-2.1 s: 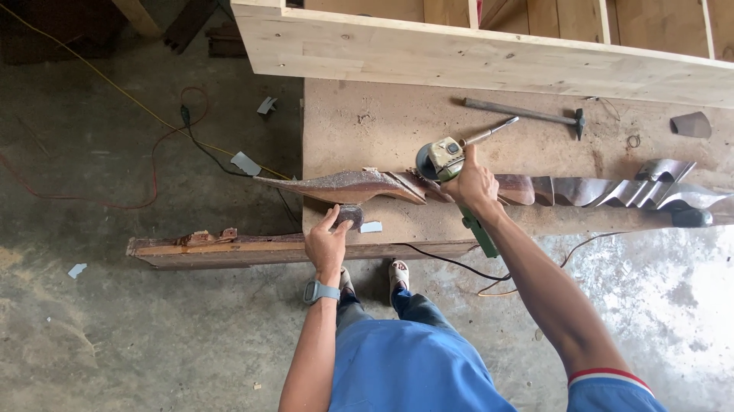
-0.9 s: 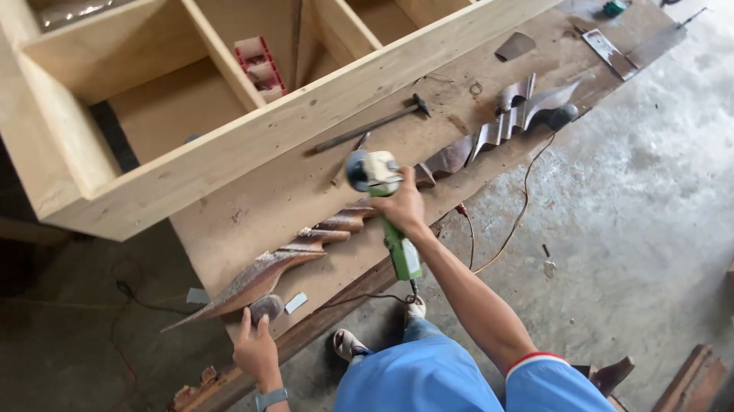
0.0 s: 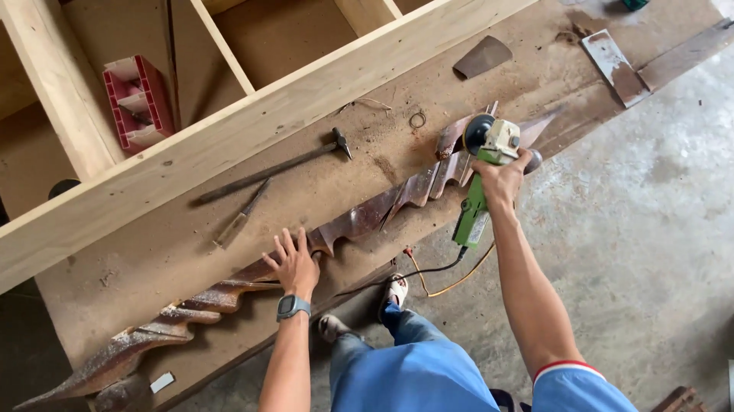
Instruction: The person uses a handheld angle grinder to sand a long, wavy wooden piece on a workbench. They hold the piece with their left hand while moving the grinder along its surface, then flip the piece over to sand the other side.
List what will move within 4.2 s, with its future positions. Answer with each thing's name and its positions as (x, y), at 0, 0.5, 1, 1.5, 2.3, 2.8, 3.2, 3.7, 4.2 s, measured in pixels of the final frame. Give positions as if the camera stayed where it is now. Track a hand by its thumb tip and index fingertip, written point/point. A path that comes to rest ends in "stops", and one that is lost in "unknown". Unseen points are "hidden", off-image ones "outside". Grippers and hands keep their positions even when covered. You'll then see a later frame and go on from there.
green angle grinder: (484, 177) (476, 155) (469, 155) (472, 149) (488, 153) (515, 170) (498, 140) (487, 143) (488, 143)
right hand: (471, 162)/(511, 148) (461, 152)/(487, 121) (454, 153)/(474, 122) (461, 146)/(481, 116) (470, 146)/(503, 119) (493, 161)/(536, 130) (484, 143)/(500, 108) (473, 150)/(482, 115) (473, 151)/(480, 116)

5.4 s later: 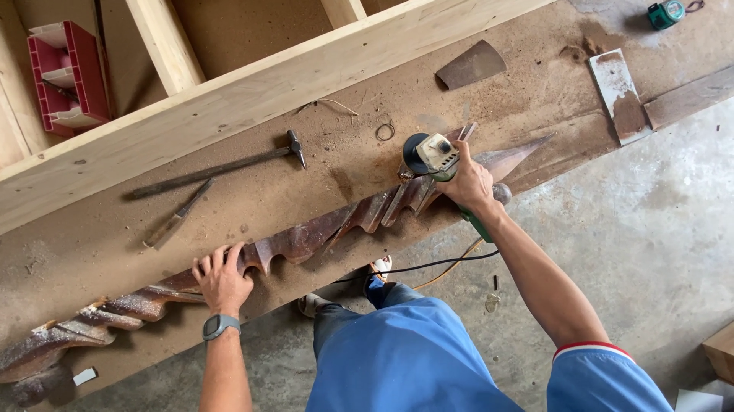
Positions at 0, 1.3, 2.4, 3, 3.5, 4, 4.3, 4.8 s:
green angle grinder: (453, 179) (452, 297) (237, 304) (229, 242) (264, 256) (289, 255) (296, 255) (327, 239)
left hand: (245, 276)/(240, 245) (370, 353)/(373, 324) (243, 368)/(236, 335) (251, 291)/(229, 277) (306, 287)/(271, 281) (331, 282)/(296, 276) (335, 280)/(303, 277) (366, 273)/(344, 263)
right hand: (433, 183)/(451, 148) (467, 281)/(467, 280) (235, 278)/(242, 272) (444, 201)/(438, 182) (431, 190)/(414, 174) (436, 192)/(413, 177) (436, 193)/(414, 177) (430, 169)/(441, 136)

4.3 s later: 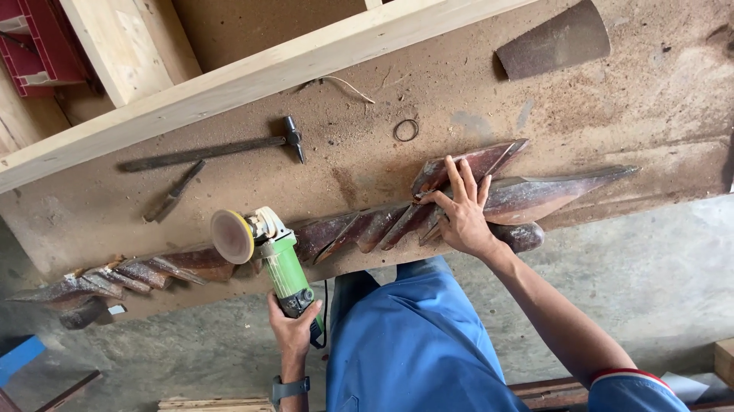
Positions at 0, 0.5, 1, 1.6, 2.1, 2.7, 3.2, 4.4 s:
green angle grinder: (284, 265) (311, 271) (414, 331) (494, 398) (520, 341) (516, 243) (490, 243) (504, 377)
long wavy carved wooden piece: (255, 254) (255, 254) (255, 254) (255, 254) (255, 254) (255, 254) (255, 254) (238, 231)
black power cord: (326, 303) (326, 303) (326, 303) (326, 303) (341, 382) outside outside outside
left hand: (320, 301)/(290, 287) (343, 320)/(326, 295) outside/(405, 357) outside outside/(442, 410) (476, 337)/(475, 327) (298, 310)/(293, 302) (217, 242)/(216, 228)
right hand: (450, 224)/(428, 201) (439, 222)/(465, 183) (447, 311)/(406, 294) (506, 397)/(506, 380) (532, 331)/(528, 320) (494, 229)/(551, 204) (477, 228)/(533, 207) (532, 387)/(530, 364)

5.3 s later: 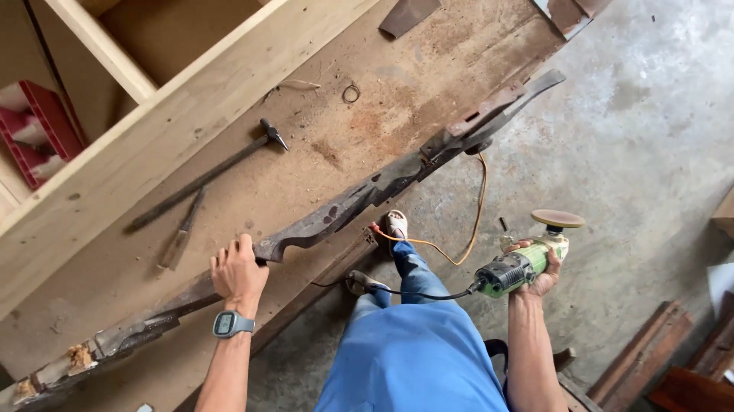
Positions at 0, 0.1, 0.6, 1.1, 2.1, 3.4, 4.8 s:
green angle grinder: (525, 263) (529, 266) (487, 245) (472, 232) (415, 229) (483, 154) (408, 96)
long wavy carved wooden piece: (268, 248) (258, 247) (222, 263) (238, 248) (241, 247) (265, 235) (267, 234)
left hand: (255, 259)/(249, 253) (243, 257)/(237, 252) (216, 275)/(206, 266) (237, 265)/(220, 253) (242, 270)/(216, 244) (254, 253)/(256, 225) (264, 248)/(254, 230)
right hand: (551, 250)/(539, 244) (554, 254)/(542, 249) (509, 227)/(496, 222) (482, 215)/(473, 211) (411, 207)/(422, 200) (466, 136)/(510, 119) (400, 112)/(391, 73)

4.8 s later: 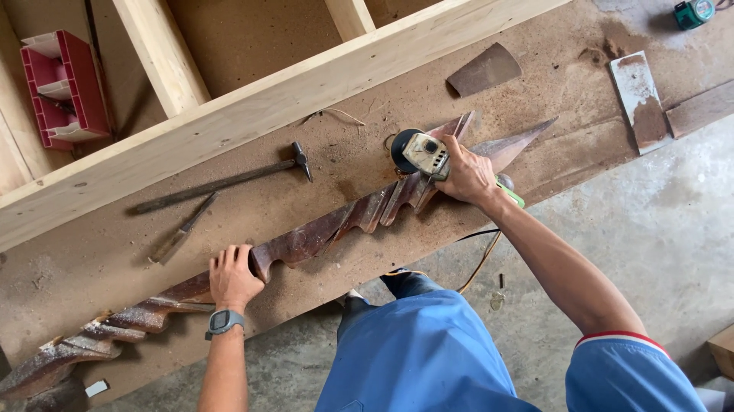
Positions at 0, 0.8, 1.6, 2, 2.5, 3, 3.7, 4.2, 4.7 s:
green angle grinder: (450, 172) (477, 150) (560, 223) (509, 149) (468, 116) (450, 111) (446, 110) (441, 106) (455, 95)
black power cord: (473, 235) (473, 235) (473, 235) (461, 292) (505, 213) (508, 199) (490, 186) stops
left hand: (254, 270)/(250, 249) (252, 270)/(251, 250) (316, 300)/(291, 284) (435, 299)/(429, 299) (491, 223)/(487, 223) (498, 210)/(496, 218) (481, 199)/(474, 205) stops
right hand: (435, 185)/(440, 142) (456, 148)/(480, 111) (568, 200)/(556, 194) (498, 137)/(479, 132) (457, 126)/(443, 126) (448, 123)/(428, 126) (447, 123)/(428, 127) (446, 116)/(428, 122) (452, 113)/(419, 102)

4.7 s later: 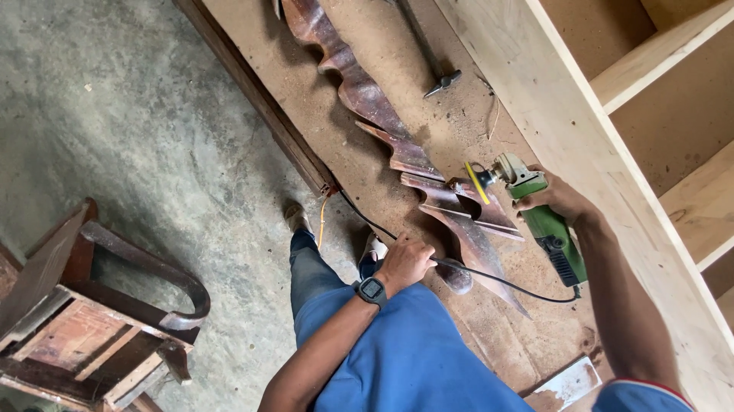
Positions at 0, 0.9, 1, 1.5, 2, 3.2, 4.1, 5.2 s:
green angle grinder: (537, 212) (526, 169) (526, 170) (513, 167) (514, 165) (512, 167) (498, 218) (479, 217)
black power cord: (453, 264) (452, 263) (449, 264) (454, 252) (455, 244) (453, 238) (409, 277) (379, 271)
left hand: (436, 263)/(429, 255) (409, 253)/(412, 250) (408, 252)/(413, 249) (416, 241)/(419, 235) (417, 227)/(415, 218) (418, 223)/(415, 213) (375, 248)/(360, 248) (362, 249)/(351, 249)
right hand: (520, 213)/(519, 182) (493, 177)/(497, 146) (492, 176)/(496, 147) (483, 177)/(480, 141) (483, 176)/(476, 144) (481, 172)/(477, 144) (475, 207)/(521, 188) (461, 214)/(501, 200)

